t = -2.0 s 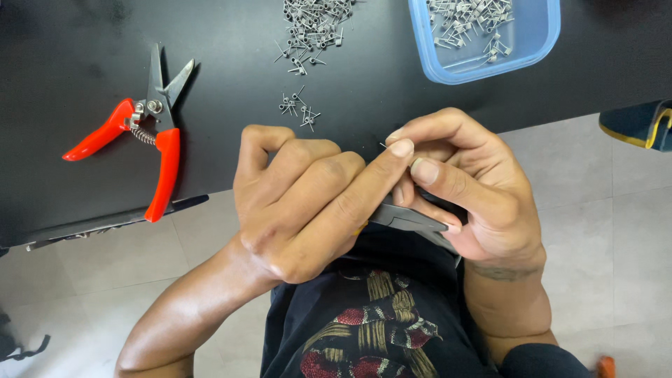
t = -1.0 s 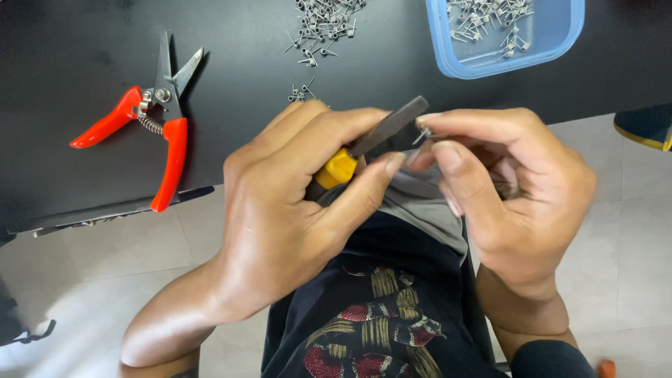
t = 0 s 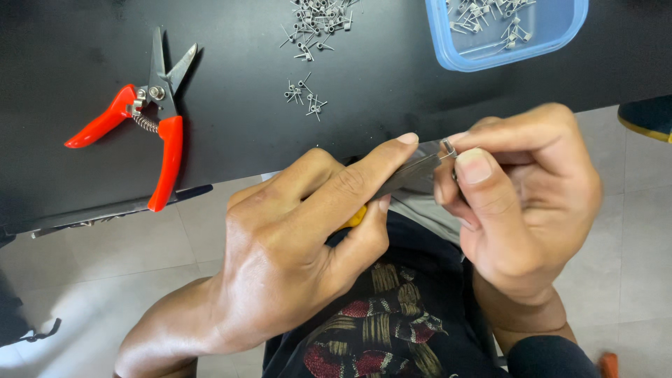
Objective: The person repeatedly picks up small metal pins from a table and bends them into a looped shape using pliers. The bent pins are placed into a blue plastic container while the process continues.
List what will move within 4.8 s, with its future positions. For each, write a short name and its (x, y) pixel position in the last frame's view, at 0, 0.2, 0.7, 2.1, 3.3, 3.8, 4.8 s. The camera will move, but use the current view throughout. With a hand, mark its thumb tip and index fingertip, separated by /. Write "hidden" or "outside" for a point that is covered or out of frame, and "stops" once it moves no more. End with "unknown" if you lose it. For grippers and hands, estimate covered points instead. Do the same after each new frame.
yellow-handled pliers: (373, 197) (373, 201) (367, 193) (362, 196) (283, 128) (310, 155) (370, 201)
black-handled metal rod tool: (465, 191) (478, 197) (474, 186) (492, 188) (409, 158) (411, 178) (478, 196)
small coiled metal pin: (449, 152) (455, 164) (471, 147) (486, 167) hidden hidden hidden
small coiled metal pin: hidden hidden hidden hidden hidden (346, 144) (439, 149)
left hand: (373, 184)/(400, 146) (371, 183)/(404, 149) (364, 176)/(401, 142) (336, 172)/(397, 144) (298, 120)/(281, 121) (332, 144)/(328, 138) (358, 182)/(385, 144)
right hand: (468, 155)/(469, 147) (471, 158)/(464, 172) (494, 160)/(494, 146) (511, 153)/(509, 164) (391, 135)/(373, 107) (367, 161)/(356, 141) (449, 157)/(448, 137)

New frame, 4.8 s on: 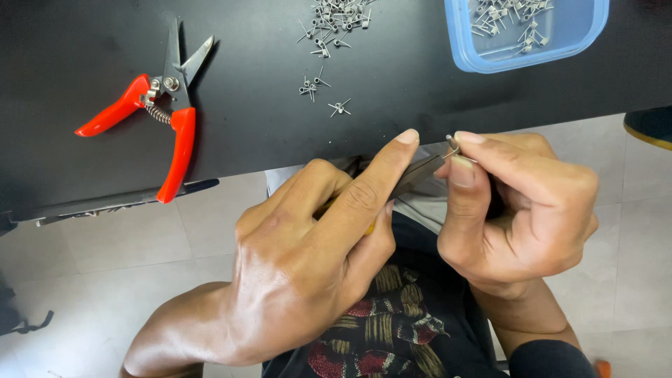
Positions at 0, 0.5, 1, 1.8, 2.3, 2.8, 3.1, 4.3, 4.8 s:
yellow-handled pliers: (384, 200) (379, 199) (384, 195) (377, 211) (384, 196) (339, 172) (320, 131) (325, 154) (373, 195)
black-handled metal rod tool: (491, 197) (481, 206) (474, 196) (498, 208) (518, 213) (517, 160) (516, 126) (437, 181) (444, 193)
small coiled metal pin: (455, 150) (462, 168) (471, 162) (490, 173) (478, 162) (516, 119) hidden hidden hidden
small coiled metal pin: hidden hidden hidden hidden hidden hidden hidden (379, 152) (412, 136)
left hand: (371, 180)/(403, 143) (378, 181)/(411, 146) (365, 172)/(418, 142) (366, 189)/(411, 156) (355, 166)/(417, 135) (340, 155)/(366, 118) (328, 119)/(328, 106) (369, 148)/(371, 146) (403, 168)/(401, 134)
right hand: (464, 158)/(462, 139) (484, 167)/(474, 168) (492, 170)/(491, 161) (505, 161)/(490, 170) (495, 151)/(483, 156) (546, 111)/(536, 125) (533, 85)/(573, 6) (402, 163)/(399, 146) (432, 160)/(394, 123)

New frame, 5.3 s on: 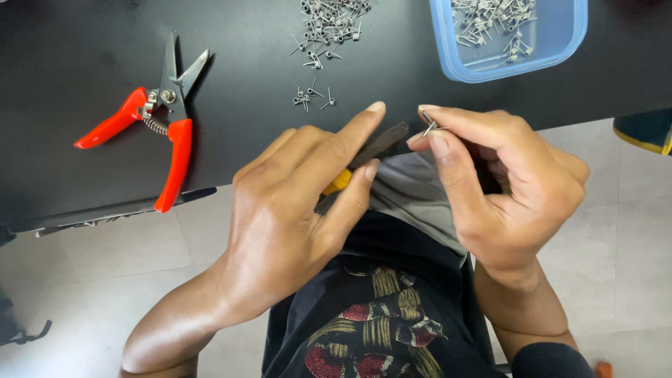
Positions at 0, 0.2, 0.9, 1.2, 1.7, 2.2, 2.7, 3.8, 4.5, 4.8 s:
yellow-handled pliers: (349, 170) (362, 181) (362, 210) (362, 208) (381, 196) (379, 207) (387, 197) (116, 157) hidden hidden
red-handled snips: (167, 103) (167, 103) (167, 103) (167, 103) (167, 103) (167, 103) (167, 103) (167, 103) (397, 235) (493, 227)
black-handled metal rod tool: (481, 173) (480, 184) (460, 203) (462, 203) (466, 200) (492, 204) (513, 217) (546, 227) (524, 204) (545, 218)
small coiled metal pin: (432, 127) (429, 138) (447, 166) (446, 165) (461, 166) (482, 171) (479, 166) (560, 194) (558, 159) hidden
left hand: (373, 165)/(375, 111) (368, 173)/(391, 126) (381, 202)/(404, 161) (383, 201)/(396, 157) (372, 178)/(416, 148) (346, 184)/(418, 161) (330, 187)/(418, 142) (191, 151)/(106, 89) (369, 282)/(415, 214) (497, 285)/(478, 184)
right hand: (441, 124)/(434, 114) (435, 136)/(441, 125) (464, 170)/(464, 164) (463, 171)/(455, 164) (485, 178)/(482, 167) (494, 159)/(471, 179) (495, 162)/(488, 158) (589, 201)/(578, 203) (580, 158)/(561, 177) (620, 184)/(569, 203)

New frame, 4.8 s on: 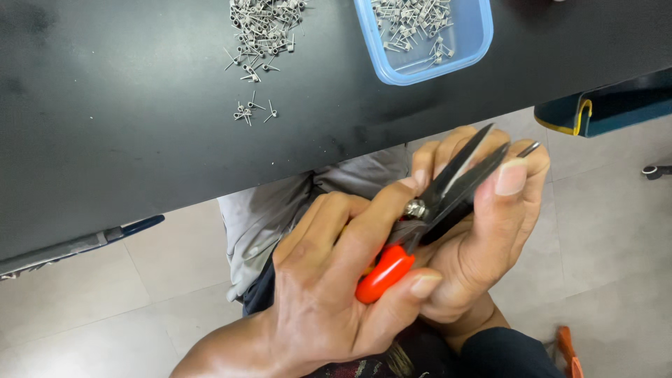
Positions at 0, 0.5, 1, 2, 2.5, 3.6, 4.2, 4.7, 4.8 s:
yellow-handled pliers: hidden hidden (101, 198) (215, 142) (222, 155) (285, 199) (291, 218) (278, 212) (271, 216)
red-handled snips: (416, 223) (434, 216) (123, 145) (70, 117) stops
black-handled metal rod tool: (464, 208) (493, 188) (443, 177) (338, 178) (335, 189) (395, 183) (379, 206) (377, 194) (377, 193)
small coiled metal pin: hidden hidden hidden hidden hidden (342, 146) (367, 176) (358, 155) (364, 156)
left hand: (429, 276)/(407, 183) (449, 275)/(423, 187) (170, 165)/(96, 131) (223, 130)/(217, 126) (231, 132)/(241, 124) (289, 199)/(294, 146) (282, 210)/(308, 170) (279, 200)/(294, 159) (270, 205)/(290, 167)
right hand: (514, 171)/(484, 192) (519, 173)/(485, 176) (453, 129)/(465, 82) (319, 159)/(301, 131) (314, 156)/(286, 121) (350, 157)/(371, 134) (382, 172)/(388, 165) (385, 170)/(370, 153) (385, 168)/(379, 155)

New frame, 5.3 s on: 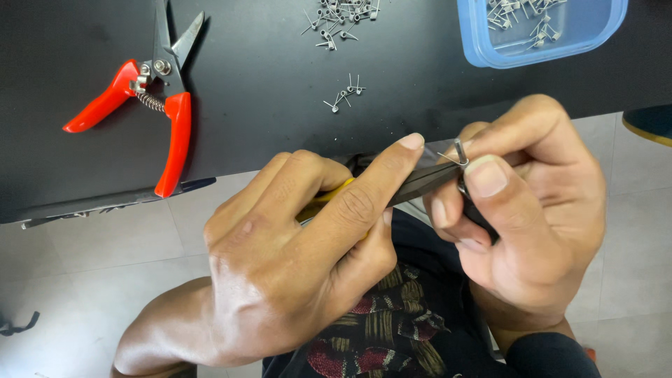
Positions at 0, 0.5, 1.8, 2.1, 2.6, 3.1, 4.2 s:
yellow-handled pliers: (373, 197) (366, 191) (305, 128) (308, 173) (351, 160) (373, 184) (380, 184)
black-handled metal rod tool: (472, 204) (474, 193) (421, 167) (425, 191) (488, 165) (490, 181) (474, 185)
small coiled metal pin: (335, 108) (335, 108) hidden (376, 147) (427, 114) (447, 130) (470, 147)
left hand: (362, 173)/(407, 144) (344, 159)/(400, 136) (323, 110)/(316, 109) (360, 154)/(353, 149) (363, 154)/(379, 100) (374, 177)/(399, 131) (364, 166)/(414, 132)
right hand: (478, 164)/(473, 165) (482, 141)/(484, 151) (409, 131)/(385, 94) (414, 162)/(374, 139) (432, 113)/(446, 104) (461, 142)/(464, 120) (495, 154)/(490, 148)

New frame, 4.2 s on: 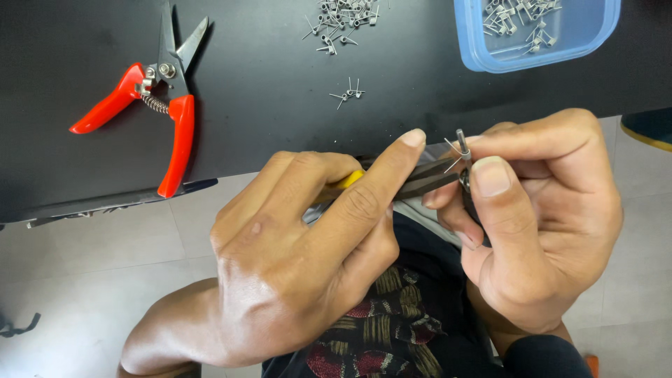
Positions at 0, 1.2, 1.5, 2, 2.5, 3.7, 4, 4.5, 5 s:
yellow-handled pliers: (376, 190) (376, 198) (334, 152) (319, 130) (341, 169) (374, 188) (371, 191) (370, 192) (390, 196)
black-handled metal rod tool: (468, 192) (490, 193) (530, 148) (424, 172) (442, 186) (484, 195) (479, 195) (477, 186) (493, 200)
small coiled metal pin: (464, 155) (491, 164) (535, 101) hidden hidden hidden hidden hidden hidden
small coiled metal pin: (343, 98) (343, 98) (350, 100) (364, 105) (397, 126) (450, 141) (459, 159) (471, 143) (482, 163)
left hand: (362, 173)/(409, 141) (333, 167)/(403, 146) (334, 135)/(351, 100) (352, 104)/(351, 107) (381, 143)/(391, 140) (347, 170)/(393, 138) (373, 174)/(408, 140) (360, 174)/(403, 143) (382, 173)/(434, 148)
right hand: (488, 162)/(484, 156) (517, 152)/(514, 156) (564, 100)/(550, 103) (408, 136)/(378, 108) (423, 145)/(402, 129) (457, 147)/(456, 133) (474, 156)/(472, 160) (495, 156)/(487, 143) (499, 160)/(493, 164)

